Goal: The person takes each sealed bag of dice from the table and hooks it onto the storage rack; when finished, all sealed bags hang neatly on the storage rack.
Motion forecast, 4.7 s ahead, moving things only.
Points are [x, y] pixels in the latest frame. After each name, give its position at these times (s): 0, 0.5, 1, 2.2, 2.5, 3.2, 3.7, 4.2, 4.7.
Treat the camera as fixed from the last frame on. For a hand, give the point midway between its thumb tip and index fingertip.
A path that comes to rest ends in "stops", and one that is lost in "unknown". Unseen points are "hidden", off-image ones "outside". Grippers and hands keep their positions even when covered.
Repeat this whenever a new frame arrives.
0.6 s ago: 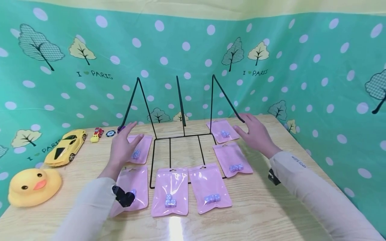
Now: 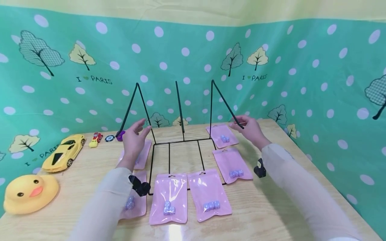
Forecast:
pink sealed bag of dice: [223, 136] [223, 136] [221, 136] [224, 134] [225, 132] [231, 124] [234, 143] [241, 156] [242, 149]
right hand: [230, 122] [232, 126] [228, 131] [230, 132] [230, 128] [238, 120] [242, 140] [255, 154] [255, 143]

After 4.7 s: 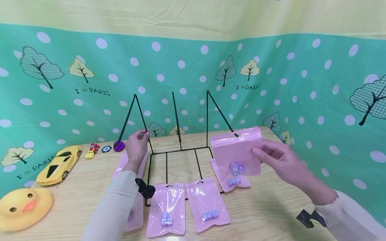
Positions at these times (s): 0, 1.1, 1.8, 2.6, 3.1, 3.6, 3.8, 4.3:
pink sealed bag of dice: [237, 155] [219, 128] [213, 117] [210, 114] stops
right hand: [249, 149] [228, 124] [221, 111] [218, 108] [221, 110] [228, 133] [229, 144] [230, 158]

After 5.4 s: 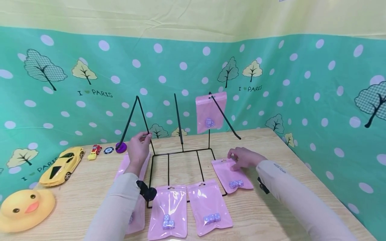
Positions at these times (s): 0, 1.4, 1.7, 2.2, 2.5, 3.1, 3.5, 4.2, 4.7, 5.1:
pink sealed bag of dice: [232, 175] [233, 175] [233, 173] [236, 163] [237, 157] [243, 167] [243, 164] [233, 153] [228, 140] [222, 132]
right hand: [229, 166] [234, 165] [238, 160] [244, 152] [245, 148] [254, 153] [256, 147] [242, 138] [235, 126] [231, 119]

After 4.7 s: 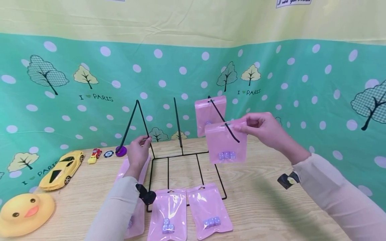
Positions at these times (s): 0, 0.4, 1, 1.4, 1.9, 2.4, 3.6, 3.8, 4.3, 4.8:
pink sealed bag of dice: [227, 143] [221, 135] [215, 124] [213, 120] [211, 118] stops
right hand: [234, 129] [230, 122] [222, 112] [220, 108] [219, 107] [225, 106] [208, 180] [206, 186] [207, 192] [209, 194]

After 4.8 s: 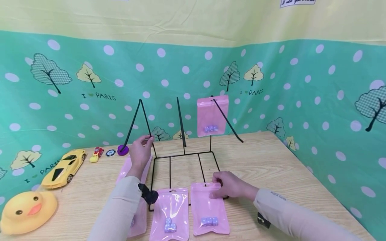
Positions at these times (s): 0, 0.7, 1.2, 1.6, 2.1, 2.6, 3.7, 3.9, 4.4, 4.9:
pink sealed bag of dice: [210, 209] [210, 204] [209, 201] [208, 189] [203, 186] [191, 177] [187, 162] [186, 159] [183, 143] [182, 130]
right hand: [211, 194] [213, 185] [216, 184] [217, 180] [212, 173] [204, 161] [196, 144] [195, 140] [194, 130] [189, 116]

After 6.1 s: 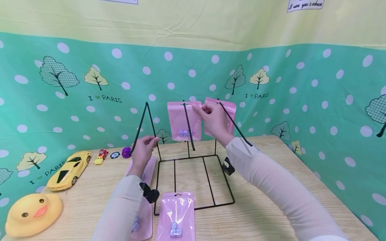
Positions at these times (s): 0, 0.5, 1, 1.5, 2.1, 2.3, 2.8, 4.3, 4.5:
right hand: [193, 110] [194, 111] [198, 123] [195, 167] [188, 199] [185, 202] [186, 206] [187, 197] [188, 193]

